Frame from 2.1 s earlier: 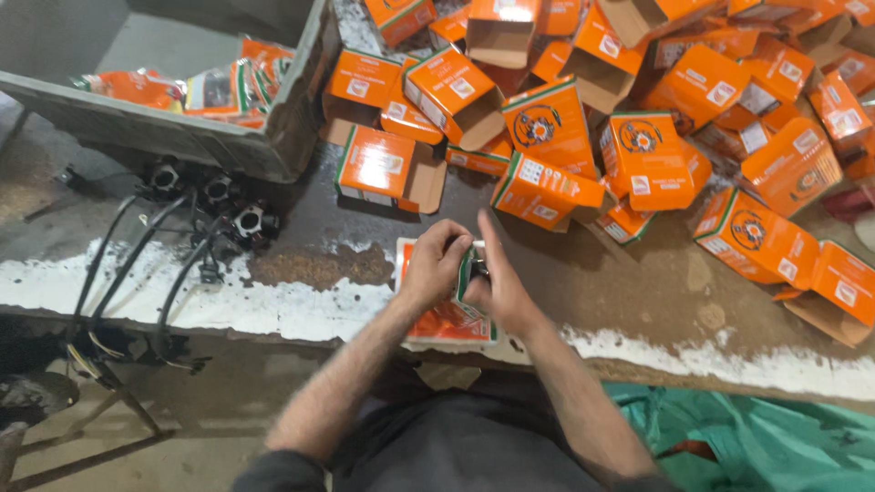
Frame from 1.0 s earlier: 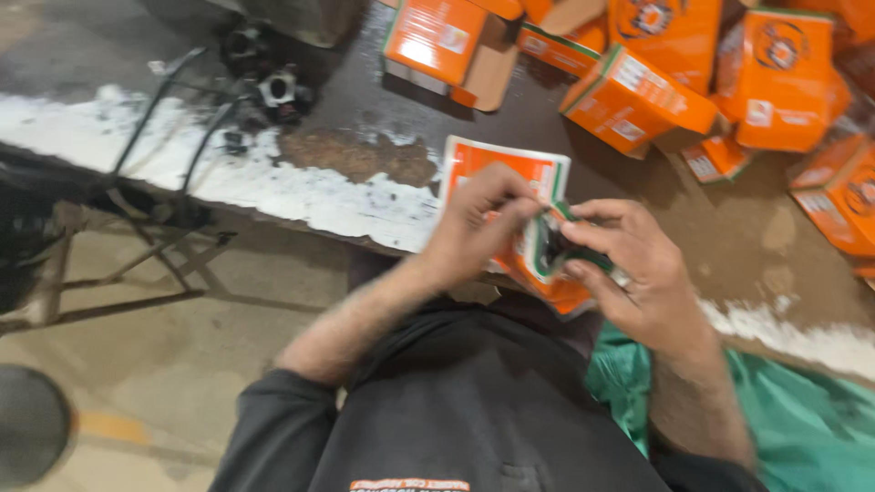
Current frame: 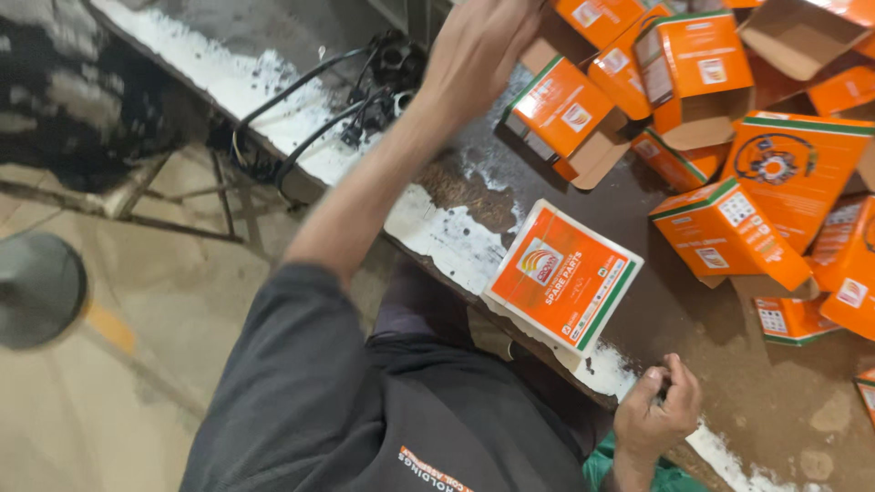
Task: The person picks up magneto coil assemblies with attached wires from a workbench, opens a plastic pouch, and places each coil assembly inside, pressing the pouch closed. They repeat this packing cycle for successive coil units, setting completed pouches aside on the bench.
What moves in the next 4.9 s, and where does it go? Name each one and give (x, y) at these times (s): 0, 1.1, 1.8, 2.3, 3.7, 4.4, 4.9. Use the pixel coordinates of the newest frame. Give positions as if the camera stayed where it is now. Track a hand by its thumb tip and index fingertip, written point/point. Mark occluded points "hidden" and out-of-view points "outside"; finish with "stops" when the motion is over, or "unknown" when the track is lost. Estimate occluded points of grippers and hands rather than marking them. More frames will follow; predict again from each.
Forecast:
black magneto coil with wires: (399, 107) (471, 184) (469, 224) (497, 285) (496, 253) (547, 275) (542, 317)
black magneto coil with wires: (394, 60) (424, 140) (411, 119) stops
right hand: (655, 371)/(671, 356) (476, 242)/(494, 182) (492, 246)/(493, 204) (545, 256)/(575, 231) (559, 327)/(560, 325) (558, 305)/(573, 270) (570, 306)/(597, 258)

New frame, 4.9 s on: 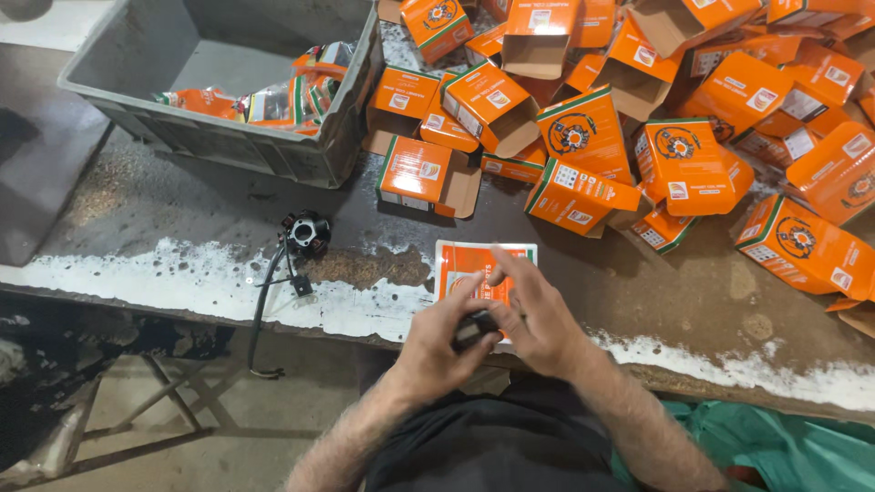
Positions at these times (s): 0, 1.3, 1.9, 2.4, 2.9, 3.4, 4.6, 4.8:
black magneto coil with wires: (477, 327) (502, 275) (583, 298) (584, 297) (593, 295) (549, 300) (529, 297) (530, 288)
orange plastic pouch: (484, 276) (484, 276) (485, 292) (452, 281) (488, 288) (489, 287) (488, 302) (483, 299)
left hand: (487, 336)/(468, 268) (472, 266)/(454, 229) (531, 342)/(530, 310) (439, 302)/(447, 306) (484, 290)/(486, 294) (519, 294)/(507, 302) (508, 272)/(512, 255) (516, 256)/(515, 248)
right hand: (494, 306)/(493, 260) (532, 287)/(542, 246) (610, 288)/(609, 274) (606, 287)/(606, 273) (618, 282)/(619, 266) (556, 278)/(562, 244) (530, 278)/(554, 222) (532, 280)/(564, 230)

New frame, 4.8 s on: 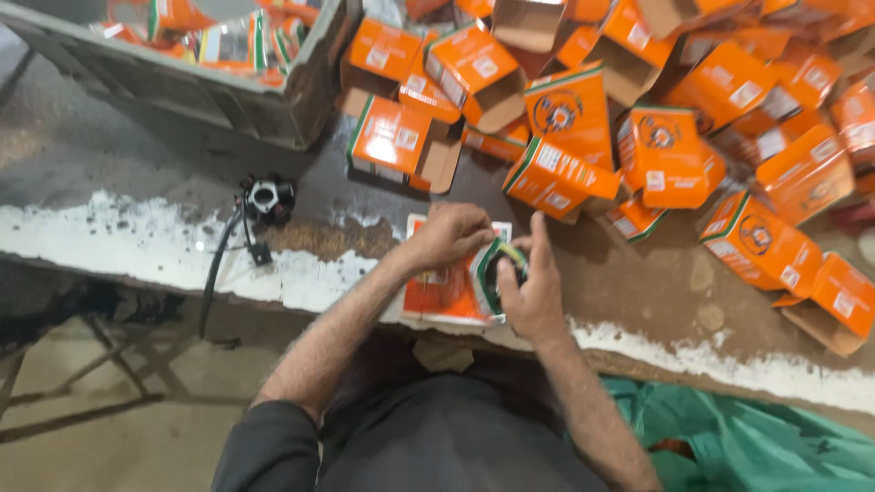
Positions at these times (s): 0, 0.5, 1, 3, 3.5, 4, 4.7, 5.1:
black magneto coil with wires: (503, 271) (485, 264) (514, 261) hidden hidden hidden hidden hidden
black magneto coil with wires: (267, 200) (267, 200) (267, 200) (267, 200) (282, 210) (331, 232) (381, 309) (406, 305)
left hand: (491, 236)/(490, 228) (485, 223)/(483, 227) (486, 372)/(487, 338) unknown
right hand: (506, 262)/(542, 213) (482, 259)/(517, 193) (500, 284)/(520, 248) (566, 313)/(569, 298) (452, 294)/(447, 261) (365, 290)/(363, 267) (381, 292)/(393, 257) (421, 288)/(434, 274)

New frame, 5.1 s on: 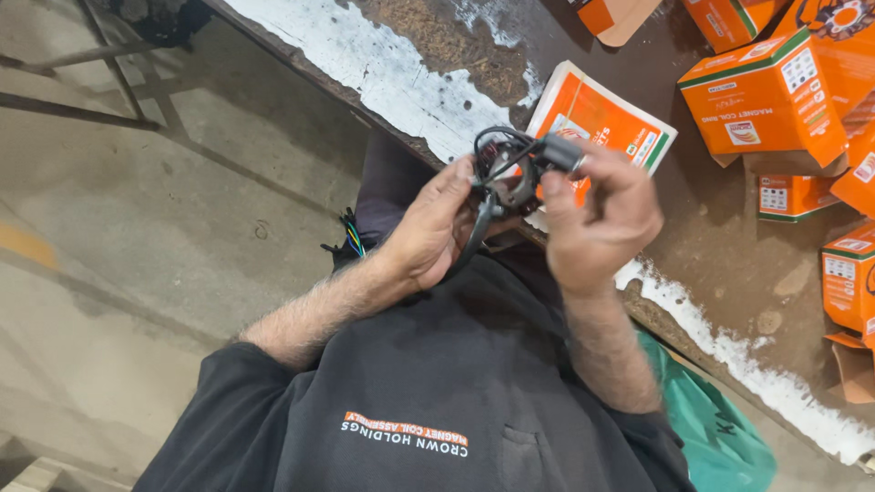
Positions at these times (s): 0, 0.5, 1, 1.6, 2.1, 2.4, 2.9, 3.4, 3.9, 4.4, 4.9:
black magneto coil with wires: (507, 175) (505, 161) (478, 81) (484, 194) (548, 167) (538, 229) (552, 211) (581, 159) (597, 167) (626, 150) (621, 205)
orange plastic pouch: (599, 134) (599, 134) (599, 134) (599, 134) (599, 134) (599, 134) (599, 134) (599, 134) (599, 134) (599, 134) (573, 148)
left hand: (463, 163)/(505, 158) (479, 170)/(493, 123) (442, 73)/(470, 45) (473, 113)/(513, 143) (504, 196)/(528, 104) (550, 245)/(625, 161) (553, 233)/(613, 138) (630, 182)/(623, 11) (647, 152)/(684, 77) (644, 154)/(646, 77) (571, 240)/(588, 200)
right hand: (551, 169)/(580, 159) (520, 188)/(517, 171) (452, 247)/(471, 175) (534, 171)/(542, 143) (561, 207)/(583, 161) (547, 236)/(554, 211) (577, 207)/(630, 126) (684, 176)/(700, 73) (615, 198)/(703, 117) (679, 196)/(705, 149) (659, 211)/(676, 192)

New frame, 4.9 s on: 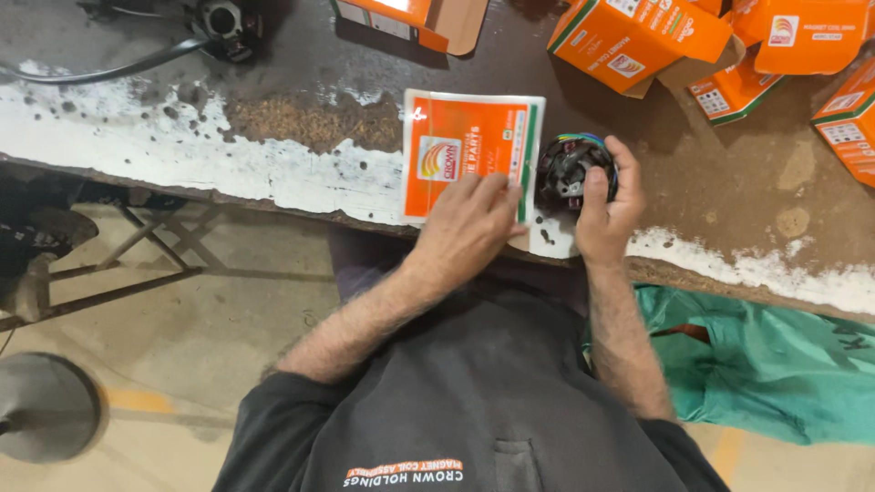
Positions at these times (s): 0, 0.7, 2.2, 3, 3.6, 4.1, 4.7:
black magneto coil with wires: (574, 174) (587, 170) (535, 173) (508, 164) (595, 197) (568, 227) (544, 233)
orange plastic pouch: (472, 157) (433, 137) (462, 181) (462, 158) (524, 166) (494, 239) (492, 252)
left hand: (521, 234)/(516, 193) (433, 165)/(441, 174) (507, 120)/(497, 104) (497, 86)/(499, 94) (497, 280)/(506, 237) (511, 219)/(524, 186) (510, 195)/(510, 193)
right hand: (599, 169)/(611, 142) (616, 163)/(618, 138) (530, 157)/(566, 74) (476, 204)/(519, 112) (549, 209)/(609, 155) (564, 273)/(608, 181) (560, 253)/(548, 222)

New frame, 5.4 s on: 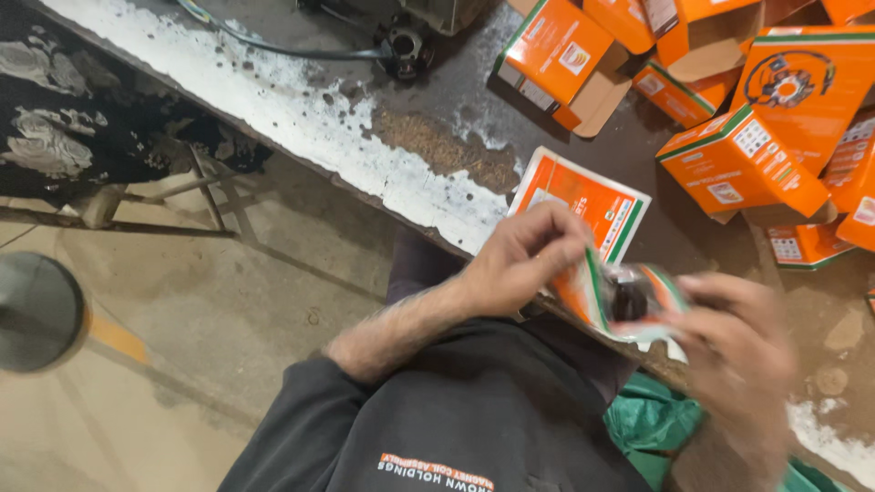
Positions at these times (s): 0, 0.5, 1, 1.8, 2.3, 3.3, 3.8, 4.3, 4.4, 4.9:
black magneto coil with wires: (403, 46) (403, 46) (403, 46) (472, 204) (468, 203) (479, 216) (483, 204) (462, 177) (490, 211) (507, 238)
right hand: (667, 315)/(674, 317) (704, 284)/(704, 283) (683, 302)/(683, 287) (437, 139)/(416, 108) (439, 152)/(445, 120) (501, 235)/(517, 234) (506, 230)/(498, 220) (517, 298)/(532, 268) (564, 296)/(561, 286) (491, 313)/(534, 225)

